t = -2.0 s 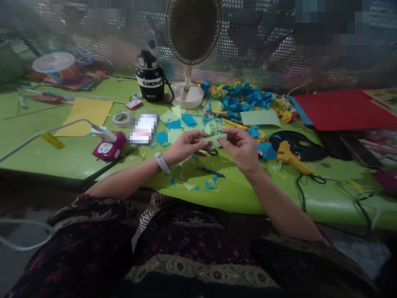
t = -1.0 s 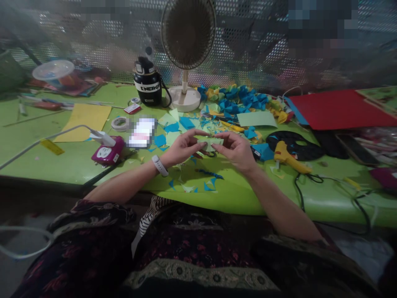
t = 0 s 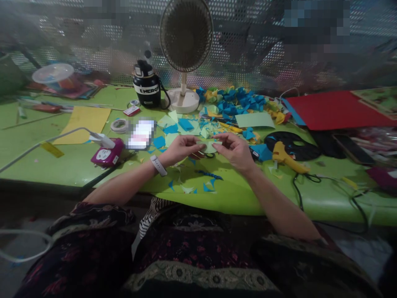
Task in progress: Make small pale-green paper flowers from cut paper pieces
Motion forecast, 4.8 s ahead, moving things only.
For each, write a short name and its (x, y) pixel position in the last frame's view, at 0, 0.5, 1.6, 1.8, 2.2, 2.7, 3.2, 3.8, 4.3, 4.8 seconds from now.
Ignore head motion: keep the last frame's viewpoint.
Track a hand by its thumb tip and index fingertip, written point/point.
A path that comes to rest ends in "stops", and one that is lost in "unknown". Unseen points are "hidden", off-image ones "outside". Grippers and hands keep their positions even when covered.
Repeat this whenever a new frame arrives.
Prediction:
pale-green folded paper flower: (209, 147) (209, 147) (203, 143) (206, 156) (204, 148) (206, 158) (208, 160) (201, 127) (201, 128) (202, 142)
black stapler: (251, 153) (251, 153) (251, 153) (235, 142) (227, 158) (223, 159) (220, 161) stops
left hand: (207, 147)/(201, 147) (206, 148)/(200, 148) (199, 141)/(193, 143) (204, 155)/(198, 156) (200, 147)/(197, 149) (206, 156)/(202, 158) (207, 157)/(202, 159) (195, 124)/(192, 130) (205, 137)/(200, 142) (206, 146)/(199, 151)
right hand: (212, 146)/(212, 139) (211, 145)/(211, 138) (214, 147)/(210, 146) (227, 143)/(229, 134) (225, 159)/(220, 150) (219, 161)/(215, 152) (207, 147)/(206, 147) (206, 131)/(211, 136) (200, 120)/(208, 128) (199, 145)/(210, 148)

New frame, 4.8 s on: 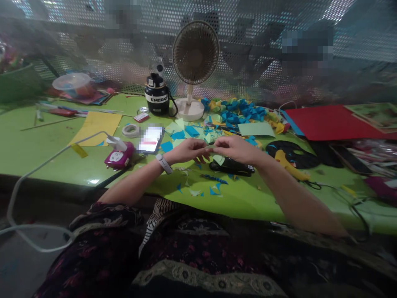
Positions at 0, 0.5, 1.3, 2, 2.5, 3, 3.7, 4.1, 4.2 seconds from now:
pale-green folded paper flower: (210, 148) (214, 142) (213, 151) (206, 157) (213, 166) hidden hidden hidden hidden
left hand: (214, 152)/(206, 156) (211, 143)/(206, 148) (211, 155)/(205, 156) (203, 158)/(200, 157) (215, 167)/(208, 165) stops
right hand: (208, 151)/(217, 153) (213, 149)/(217, 146) (212, 158)/(212, 151) (217, 147)/(219, 146) (212, 142)/(212, 140) (204, 144)/(205, 137) (203, 146)/(203, 138) stops

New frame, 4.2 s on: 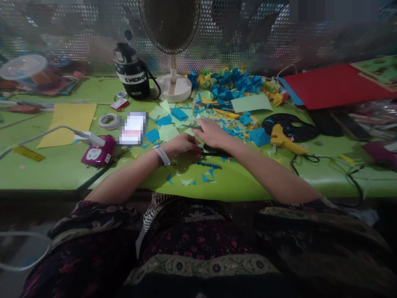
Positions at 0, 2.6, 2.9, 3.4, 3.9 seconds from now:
pale-green folded paper flower: hidden (198, 125) (199, 138) (202, 147) (204, 132)
black stapler: (218, 150) (223, 147) (223, 147) (227, 148) (243, 134)
left hand: (206, 151)/(197, 148) (206, 127)/(214, 115) (199, 144)/(200, 141) (202, 150)/(202, 146) (197, 137)/(197, 130)
right hand: (192, 129)/(192, 122) (199, 123)/(195, 124) (204, 129)/(201, 131) (212, 151)/(214, 149) (230, 131)/(233, 128)

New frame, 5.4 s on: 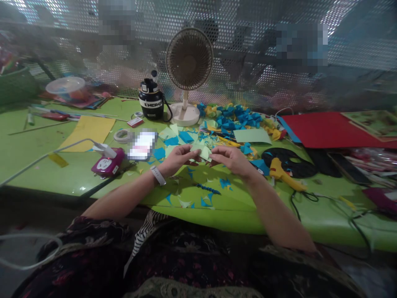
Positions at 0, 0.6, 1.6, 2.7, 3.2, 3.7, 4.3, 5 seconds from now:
pale-green folded paper flower: (203, 152) (203, 153) (204, 154) (205, 156) (203, 156) (200, 161) (201, 159) (205, 163)
left hand: (201, 151)/(197, 155) (201, 152)/(197, 156) (202, 153)/(198, 157) (204, 156)/(200, 159) (206, 163)/(202, 160) (206, 170)/(201, 166) (206, 168)/(202, 166) (204, 159)/(202, 165)
right hand: (208, 157)/(209, 158) (208, 158)/(208, 159) (209, 159)/(208, 159) (207, 162)/(206, 161) (205, 162)/(208, 163) (202, 166)/(204, 169) (204, 163)/(205, 167) (204, 169)/(207, 167)

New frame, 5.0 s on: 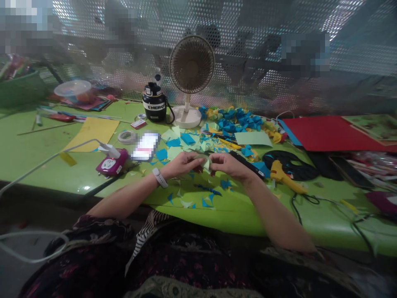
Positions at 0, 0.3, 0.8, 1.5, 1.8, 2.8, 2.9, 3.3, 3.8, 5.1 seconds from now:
pale-green folded paper flower: (206, 164) (206, 165) (206, 166) (200, 165) (201, 164) (205, 153) stops
left hand: (206, 161)/(203, 166) (206, 162)/(201, 168) (205, 165)/(202, 169) (207, 175)/(201, 175) (204, 174)/(202, 172) (199, 157)/(203, 149) (198, 158)/(204, 150) (198, 156)/(204, 150) (198, 156)/(203, 150) (201, 158)/(204, 149)
right hand: (206, 170)/(208, 168) (204, 170)/(208, 168) (206, 169)/(207, 169) (201, 171)/(203, 174) (202, 167)/(206, 173) (206, 158)/(207, 163) (208, 154)/(210, 161) (209, 155)/(211, 159) (209, 155)/(210, 159) (208, 158)/(208, 145)

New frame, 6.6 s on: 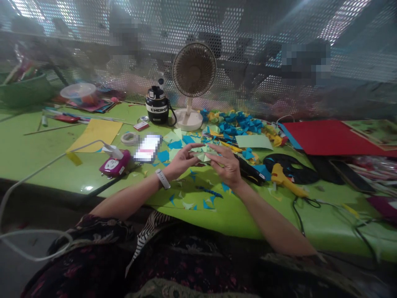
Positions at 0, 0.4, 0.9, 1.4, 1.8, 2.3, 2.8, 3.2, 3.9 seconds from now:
left hand: (203, 157)/(204, 146) (201, 156)/(201, 146) (201, 156)/(200, 142) (202, 156)/(204, 149) (203, 159)/(202, 155) (201, 157)/(202, 150) (195, 146)/(198, 140) (197, 149)/(199, 145) (198, 151)/(200, 144)
right hand: (210, 159)/(203, 155) (205, 163)/(200, 156) (206, 161)/(199, 149) (212, 151)/(208, 150) (207, 156)/(205, 151) (210, 152)/(209, 150) (214, 149)/(214, 148) stops

